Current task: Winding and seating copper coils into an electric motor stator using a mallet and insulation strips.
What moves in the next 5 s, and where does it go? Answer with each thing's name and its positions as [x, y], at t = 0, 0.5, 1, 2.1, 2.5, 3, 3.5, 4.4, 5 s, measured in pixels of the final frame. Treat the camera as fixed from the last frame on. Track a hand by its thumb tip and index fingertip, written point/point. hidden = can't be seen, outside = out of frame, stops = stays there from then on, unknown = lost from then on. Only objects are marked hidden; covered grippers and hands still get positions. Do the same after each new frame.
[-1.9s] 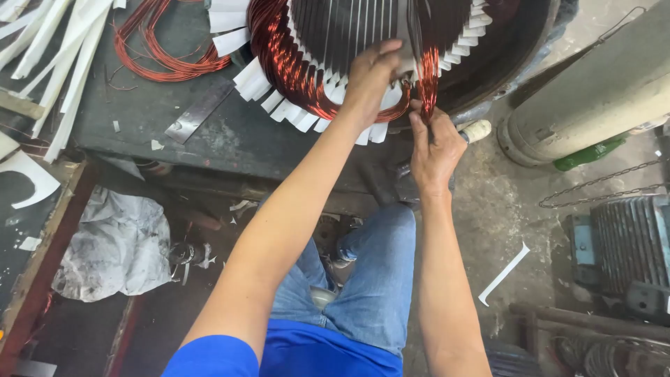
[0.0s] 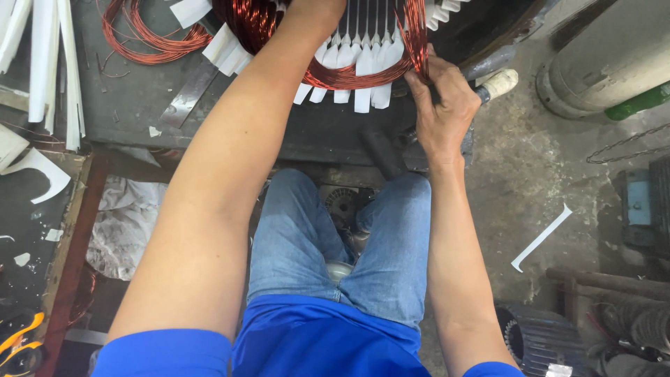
copper wire coil: [416, 37] [415, 41] [416, 35] [441, 44] [439, 45] [437, 45] [435, 42] [438, 46] [432, 51]
long white folded insulation strip: hidden hidden hidden [330, 23] [332, 39] [335, 25] [331, 33] hidden hidden
right hand: [411, 71]/[418, 65] [410, 72]/[418, 66] [409, 70]/[418, 67] [423, 71]/[422, 61] [421, 73]/[421, 66] [418, 73]/[423, 84] [418, 73]/[418, 73] [419, 73]/[421, 65] [417, 79]/[421, 85]

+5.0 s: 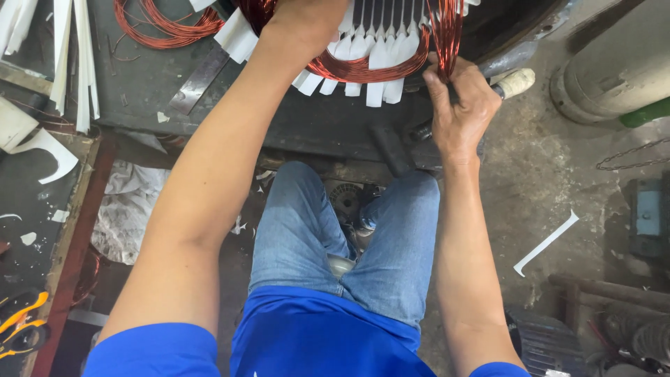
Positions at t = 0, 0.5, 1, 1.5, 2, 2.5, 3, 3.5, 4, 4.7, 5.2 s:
copper wire coil: [447, 40] [410, 50] [378, 67] [393, 69] [393, 84] [390, 84] [390, 84] [387, 84] [385, 80] [389, 85] [389, 85]
right hand: [430, 69]/[433, 76] [412, 76]/[426, 68] [399, 73]/[416, 68] [404, 74]/[421, 65] [401, 96]/[413, 78] [398, 90]/[415, 82] [410, 80]/[418, 85] [401, 84]/[418, 83] [401, 87]/[418, 83] [401, 82]/[420, 84] [400, 82]/[421, 83]

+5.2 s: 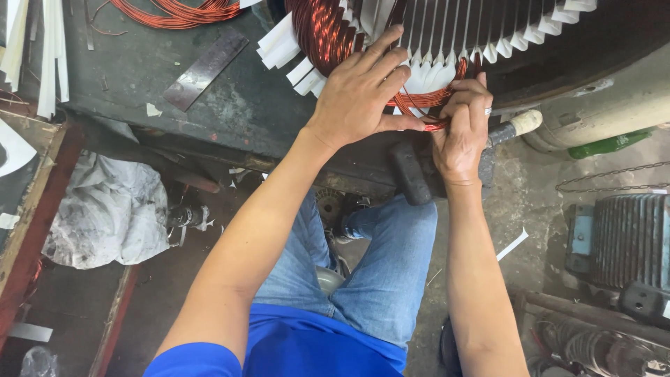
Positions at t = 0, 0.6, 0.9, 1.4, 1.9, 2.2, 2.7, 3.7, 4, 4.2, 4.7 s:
copper wire coil: [417, 117] [414, 119] [420, 119] [415, 103] [395, 88] [395, 85] [380, 60] [383, 79] stops
left hand: [428, 132]/[399, 77] [424, 139]/[393, 84] [415, 136]/[384, 95] [409, 105]/[368, 93] [355, 75]/[377, 89] [369, 16]/[397, 31] [366, 9]/[392, 35] [369, 34]/[387, 65] [373, 39]/[389, 74] stops
right hand: [431, 117]/[445, 118] [430, 120]/[446, 118] [419, 135]/[448, 126] [411, 103]/[437, 109] [427, 118]/[442, 114] [422, 114]/[437, 111] [389, 92]/[409, 99] [391, 110]/[414, 120] [389, 107]/[408, 108] stops

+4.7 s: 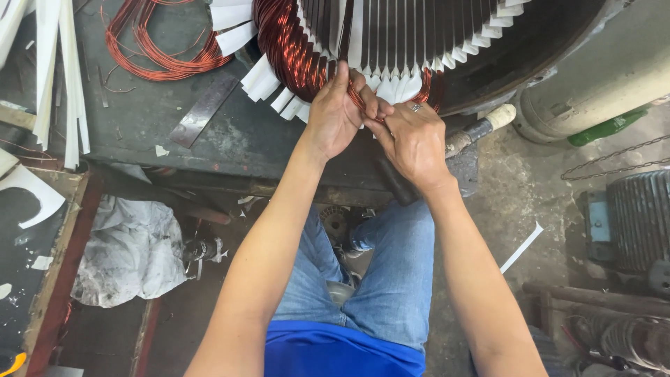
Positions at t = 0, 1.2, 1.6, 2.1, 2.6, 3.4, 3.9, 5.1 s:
left hand: [341, 65]/[360, 90] [341, 68]/[361, 96] [342, 69]/[361, 97] [342, 71]/[361, 98] [328, 80]/[369, 78] [361, 94]/[359, 106] [361, 98]/[358, 106] [379, 114]/[366, 117]
right hand: [367, 119]/[383, 120] [368, 120]/[383, 120] [369, 120]/[382, 120] [369, 123]/[385, 123] [369, 124]/[391, 132] [368, 132]/[388, 132] [329, 21]/[346, 28] outside

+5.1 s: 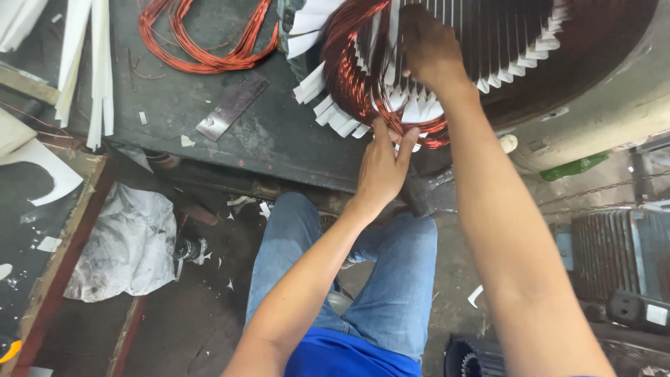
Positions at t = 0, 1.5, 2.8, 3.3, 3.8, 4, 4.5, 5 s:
left hand: [415, 131]/[397, 133] [362, 128]/[381, 97] [368, 121]/[387, 97] [365, 125]/[380, 99] [370, 125]/[381, 112] [370, 125]/[389, 101] [377, 123]/[389, 104] [370, 132]/[385, 104]
right hand: [411, 12]/[400, 13] [380, 101]/[380, 100] [384, 119]/[380, 117] [376, 120]/[382, 94] [376, 120]/[374, 105] [374, 130]/[378, 114] [402, 145]/[406, 134] [401, 140]/[409, 133]

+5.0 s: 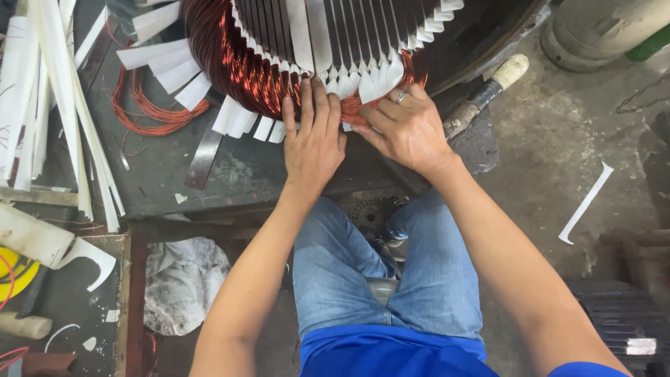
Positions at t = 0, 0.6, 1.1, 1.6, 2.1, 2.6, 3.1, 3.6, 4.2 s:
copper wire coil: [351, 113] [350, 113] [359, 114] [360, 117] [362, 116] [357, 117] [361, 114] [382, 118] [378, 119]
long white folded insulation strip: [299, 31] [299, 31] [299, 31] [299, 31] [299, 31] [299, 31] [314, 7] [345, 222] [174, 158]
long white folded insulation strip: [319, 31] [319, 31] [319, 31] [307, 27] [305, 16] [306, 13] outside outside [173, 152]
left hand: [333, 124]/[331, 92] [327, 113]/[331, 89] [322, 119]/[332, 95] [325, 120]/[333, 91] [325, 121]/[333, 97] [325, 118]/[334, 96] [328, 116]/[333, 97] [344, 109]/[337, 96] [344, 108]/[337, 94]
right hand: [352, 129]/[363, 115] [351, 100]/[355, 90] [321, 39]/[327, 19] [327, 72]/[322, 50] [323, 51]/[309, 45] [328, 51]/[315, 48] [341, 30]/[348, 36] [444, 265]/[432, 251] [256, 159]/[244, 154]

